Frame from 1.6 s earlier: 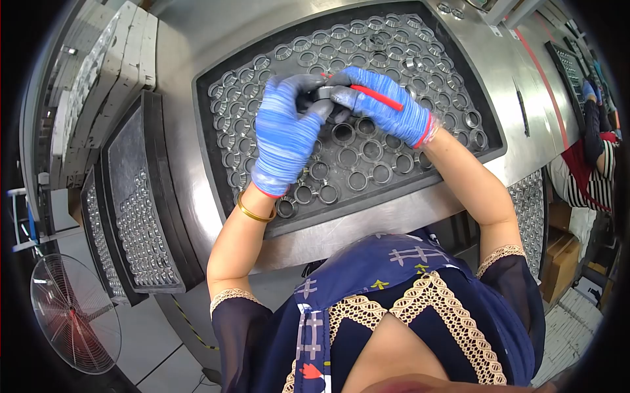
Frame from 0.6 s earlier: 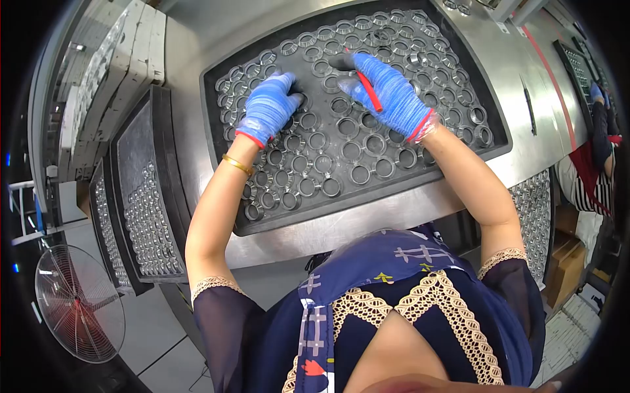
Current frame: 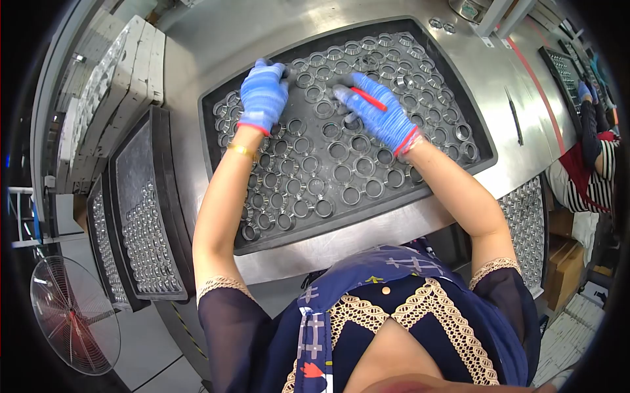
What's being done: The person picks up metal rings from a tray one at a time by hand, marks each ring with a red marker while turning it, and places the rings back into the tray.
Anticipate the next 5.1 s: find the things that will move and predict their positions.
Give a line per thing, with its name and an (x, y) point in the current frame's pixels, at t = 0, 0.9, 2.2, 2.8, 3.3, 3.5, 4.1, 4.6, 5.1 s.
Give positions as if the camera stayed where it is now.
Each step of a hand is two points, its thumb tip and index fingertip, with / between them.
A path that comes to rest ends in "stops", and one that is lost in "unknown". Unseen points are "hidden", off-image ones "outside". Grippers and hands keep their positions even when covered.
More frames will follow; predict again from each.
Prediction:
red marker: (366, 97) (363, 110) (360, 115) (360, 116) (357, 109) (358, 109) (364, 100) (360, 117) (359, 122)
metal ring: (286, 73) (312, 115) (311, 114) (309, 114) (288, 89) (290, 105) hidden hidden hidden
metal ring: (299, 66) (299, 66) (299, 66) (299, 66) (299, 66) (299, 66) (299, 64) (323, 115) (318, 119)
left hand: (285, 81)/(284, 73) (318, 124)/(311, 106) (316, 123)/(307, 105) (313, 122)/(306, 106) (284, 91)/(282, 84) (287, 101)/(280, 90) (293, 75)/(293, 65) (317, 128)/(312, 109) (318, 128)/(307, 110)
right hand: (336, 91)/(332, 84) (326, 115)/(316, 111) (327, 114)/(316, 105) (326, 116)/(314, 110) (328, 109)/(325, 89) (330, 107)/(326, 88) (335, 96)/(332, 88) (326, 123)/(318, 113) (326, 121)/(314, 114)

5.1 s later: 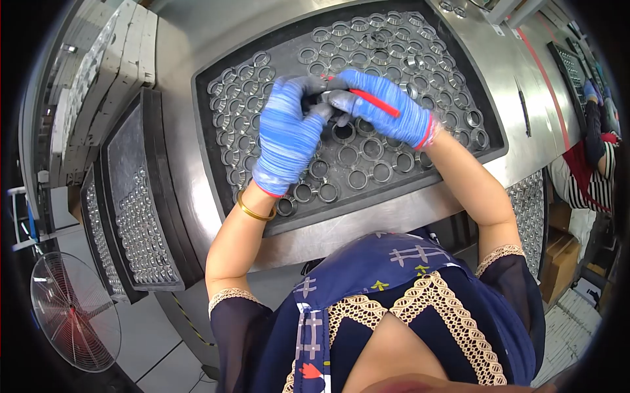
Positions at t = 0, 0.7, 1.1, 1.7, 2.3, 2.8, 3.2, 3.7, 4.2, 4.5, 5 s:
red marker: (373, 101) (380, 89) (377, 96) (377, 96) (366, 105) (377, 81) (379, 78) (368, 96) (381, 91) stops
metal ring: (328, 96) (323, 90) (324, 91) (321, 89) (314, 78) (285, 71) stops
metal ring: (307, 56) (307, 56) (307, 56) (307, 56) (307, 56) (307, 56) (310, 51) (325, 95) (326, 89) stops
left hand: (326, 106)/(314, 86) (327, 101)/(315, 82) (324, 102)/(313, 81) (321, 100)/(312, 80) (303, 82)/(307, 72) (281, 65)/(273, 54) (306, 44)/(301, 33) (328, 102)/(318, 85) (330, 99)/(320, 79) (326, 98)/(316, 76) (325, 94)/(317, 77)
right hand: (337, 99)/(322, 91) (339, 90)/(324, 87) (338, 95)/(326, 85) (339, 95)/(323, 87) (330, 106)/(317, 89) (345, 74)/(338, 62) (347, 69)/(341, 61) (328, 98)/(320, 88) (339, 90)/(323, 82) stops

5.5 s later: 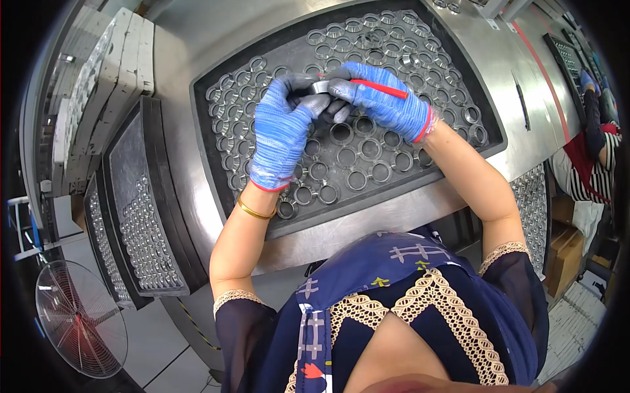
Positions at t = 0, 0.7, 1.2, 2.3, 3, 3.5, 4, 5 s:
red marker: (378, 87) (371, 98) (377, 78) (397, 70) (370, 90) (369, 99) (372, 94) (366, 102)
metal ring: (320, 87) (316, 87) (282, 46) hidden (276, 60) stops
metal ring: (312, 70) (312, 70) (312, 70) (314, 72) (321, 91) (321, 99) (320, 94) (313, 91)
left hand: (324, 101)/(315, 81) (311, 96)/(306, 80) (279, 47)/(277, 43) (313, 65)/(308, 54) (319, 104)/(313, 89) (320, 110)/(312, 91) (321, 105)/(310, 88) (309, 100)/(305, 87)
right hand: (335, 89)/(321, 85) (333, 96)/(316, 87) (340, 71)/(336, 53) (353, 55)/(343, 53) (328, 97)/(321, 93) (329, 102)/(317, 99) (333, 94)/(315, 85) (327, 104)/(317, 100)

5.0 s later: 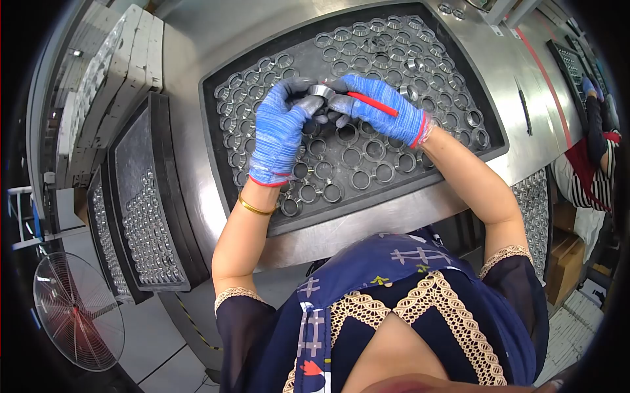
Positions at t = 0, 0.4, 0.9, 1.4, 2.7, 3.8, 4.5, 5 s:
red marker: (371, 102) (366, 98) (378, 82) (381, 78) (367, 108) (372, 99) stops
metal ring: (321, 90) (310, 59) (303, 47) stops
left hand: (316, 99)/(313, 86) (306, 61)/(306, 57) (289, 39)/(286, 34) (327, 86)/(322, 77) (329, 115)/(324, 95) stops
right hand: (334, 103)/(324, 100) (335, 94)/(336, 73) (347, 76)/(345, 57) (354, 71)/(349, 52) (335, 108)/(337, 91) (338, 95)/(334, 98) (337, 98)/(333, 101) (335, 103)/(333, 105)

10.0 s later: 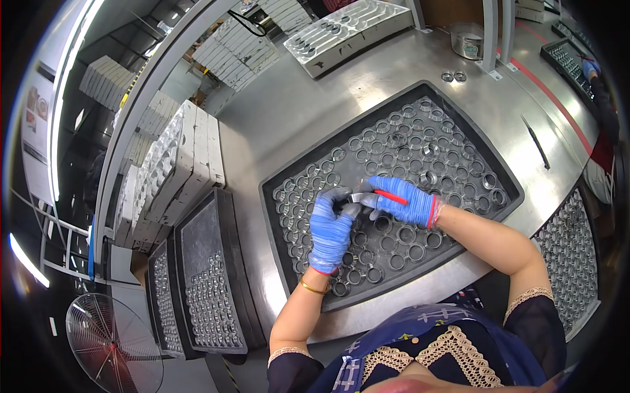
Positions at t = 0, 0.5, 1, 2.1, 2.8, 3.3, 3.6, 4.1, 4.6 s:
red marker: (390, 196) (390, 199) (391, 197) (389, 199) (401, 168) (401, 170) (395, 178) (390, 197) (393, 192)
metal ring: (357, 197) (359, 200) (359, 199) (351, 199) (345, 165) (344, 167) stops
metal ring: hidden hidden hidden hidden (377, 210) (371, 207) (359, 191) (358, 203) (360, 200)
left hand: (353, 207)/(345, 191) (355, 210)/(349, 192) (357, 208)/(350, 195) (349, 202)/(346, 190) (344, 162)/(338, 156) (372, 204)/(367, 196) (354, 189)/(351, 177) (364, 209)/(355, 194) (361, 210)/(353, 194)
right hand: (363, 201)/(360, 198) (364, 206)/(359, 198) (364, 201)/(360, 198) (363, 204)/(353, 198) (380, 165)/(371, 155) (379, 168)/(373, 156) (373, 180)/(370, 171) (363, 205)/(365, 195) (364, 197)/(362, 202)

